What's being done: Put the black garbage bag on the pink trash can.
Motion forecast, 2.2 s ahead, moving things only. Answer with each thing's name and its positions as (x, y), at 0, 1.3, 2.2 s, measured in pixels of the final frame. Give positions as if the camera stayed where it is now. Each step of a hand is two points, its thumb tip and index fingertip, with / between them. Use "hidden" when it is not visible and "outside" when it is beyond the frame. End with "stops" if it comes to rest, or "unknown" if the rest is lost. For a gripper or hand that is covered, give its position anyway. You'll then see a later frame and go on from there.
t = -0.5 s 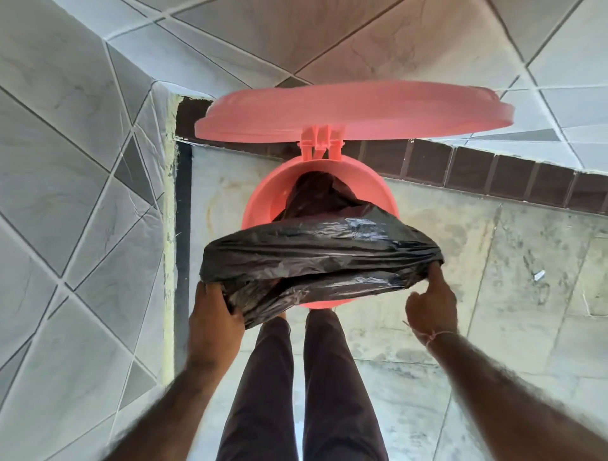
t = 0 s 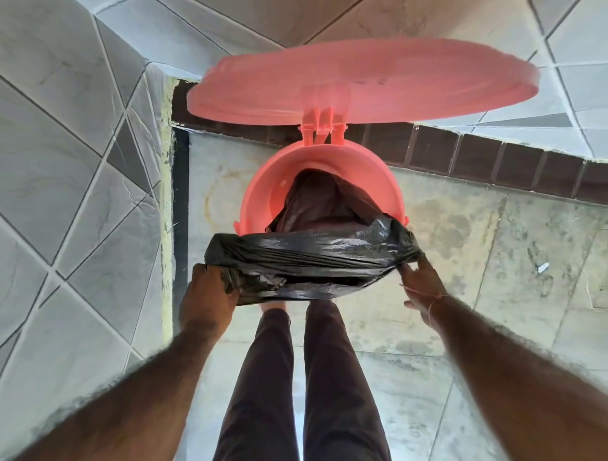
black garbage bag: (315, 247) (318, 224) (307, 226)
left hand: (239, 283)/(221, 269) (232, 224)/(239, 239) (183, 158)/(191, 159)
right hand: (394, 259)/(401, 250) (416, 270)/(392, 232) (454, 124)/(421, 150)

